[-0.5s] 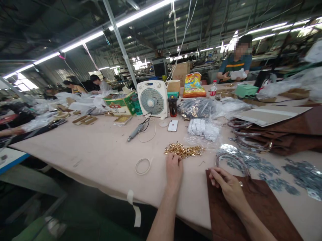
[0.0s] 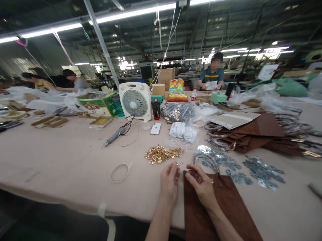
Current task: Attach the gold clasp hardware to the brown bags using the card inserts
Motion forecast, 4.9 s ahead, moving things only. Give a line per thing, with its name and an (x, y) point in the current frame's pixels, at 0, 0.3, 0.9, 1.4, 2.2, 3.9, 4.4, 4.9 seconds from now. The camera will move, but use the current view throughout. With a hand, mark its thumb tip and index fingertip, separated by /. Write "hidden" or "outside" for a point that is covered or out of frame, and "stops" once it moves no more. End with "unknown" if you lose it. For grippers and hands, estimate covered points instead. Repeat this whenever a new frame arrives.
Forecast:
gold clasp: (178, 164) (188, 169) (188, 168) (189, 170) (189, 169) (184, 172) (174, 175) (164, 178)
left hand: (177, 165)/(175, 164) (189, 169)/(185, 163) (188, 168)/(186, 169) (188, 169)/(187, 169) (189, 168)/(188, 169) (185, 169)/(184, 170) unknown
right hand: (188, 175)/(187, 167) (192, 172)/(190, 172) (192, 173)/(190, 170) (192, 173)/(192, 174) (192, 171)/(189, 169) (191, 176)/(188, 171) unknown

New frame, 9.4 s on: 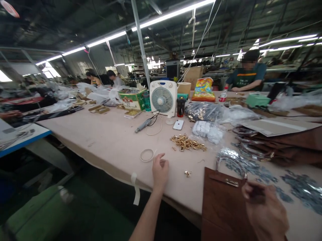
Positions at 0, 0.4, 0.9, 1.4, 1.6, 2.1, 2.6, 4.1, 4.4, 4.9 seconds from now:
thin roll of white tape: (147, 155) (147, 155) (162, 167) (172, 177) (173, 178) (172, 177) (170, 177) hidden hidden (150, 156)
left hand: (166, 161)/(165, 154) (157, 168)/(155, 162) (165, 174)/(169, 170) (176, 189)/(181, 183) (177, 189)/(181, 182) (179, 187)/(189, 182) (184, 183)/(186, 184) (160, 158)/(165, 151) (164, 156)/(166, 150) (196, 174)/(196, 171)

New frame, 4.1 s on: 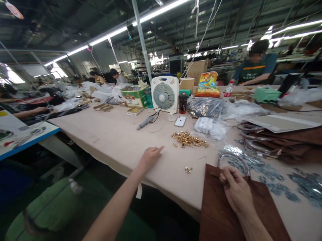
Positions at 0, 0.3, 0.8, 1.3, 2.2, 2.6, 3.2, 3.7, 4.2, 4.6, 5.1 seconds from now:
gold clasp: (189, 170) (189, 170) (192, 167) (219, 166) (219, 166) (217, 167) (220, 170) (222, 168) (225, 171) (221, 170) (228, 171)
left hand: (160, 155)/(165, 148) (164, 153)/(166, 147) (196, 171)/(196, 168) (221, 171)/(222, 165) (221, 172)/(220, 166) (221, 172)/(218, 164) (223, 174)/(221, 169) (223, 172)/(223, 169) (229, 178)/(226, 170) (227, 176)/(223, 166) (224, 172)/(221, 168)
right hand: (225, 171)/(225, 171) (222, 171)/(221, 171) (222, 171)/(220, 170) (227, 167)/(224, 163) (228, 165)/(224, 162) (223, 169)/(217, 164) (224, 168)/(220, 170) (226, 171)/(221, 166) (229, 170)/(227, 174) (228, 170)/(224, 174) (233, 172)/(228, 173)

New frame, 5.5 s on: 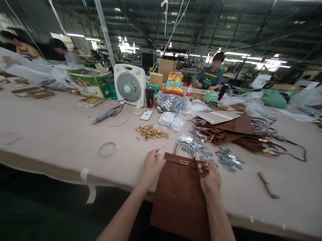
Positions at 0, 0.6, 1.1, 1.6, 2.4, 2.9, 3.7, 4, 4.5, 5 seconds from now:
brown bag with handles: (181, 194) (181, 197) (180, 194) (179, 194) (181, 194) (181, 195) (180, 195) (181, 196) (179, 172) (179, 173)
gold clasp: (206, 167) (196, 161) (190, 161) (187, 162) (187, 161) (187, 162) (185, 162) (184, 162) (183, 163) (182, 164)
left hand: (165, 160)/(161, 150) (172, 153)/(169, 153) (173, 154)/(177, 154) (170, 157)/(179, 158) (171, 156)/(180, 159) (171, 156)/(180, 159) (172, 157)/(179, 158) (173, 158)/(179, 158) (169, 157)/(173, 157) (139, 139)/(134, 134)
right hand: (210, 160)/(206, 164) (199, 161)/(197, 160) (194, 162)/(192, 160) (192, 163)/(189, 161) (191, 166)/(189, 161) (190, 166)/(187, 161) (188, 166)/(183, 161) (187, 164)/(182, 161) unknown

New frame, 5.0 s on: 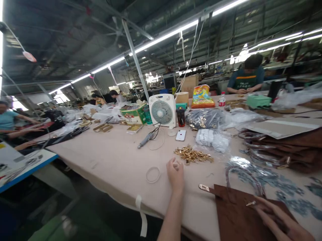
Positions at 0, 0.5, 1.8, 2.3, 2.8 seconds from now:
brown bag with handles: (249, 218) (249, 218) outside outside outside
gold clasp: (251, 204) (257, 201) (252, 204) (238, 198) (236, 197)
left hand: (184, 164)/(177, 159) (193, 173)/(192, 172) (219, 184)/(219, 181) (223, 186)/(228, 188) (222, 187)/(227, 187)
right hand: (261, 214)/(257, 200) (269, 207)/(262, 200) (255, 206)/(251, 200) (241, 200)/(239, 197) (237, 201)/(236, 198)

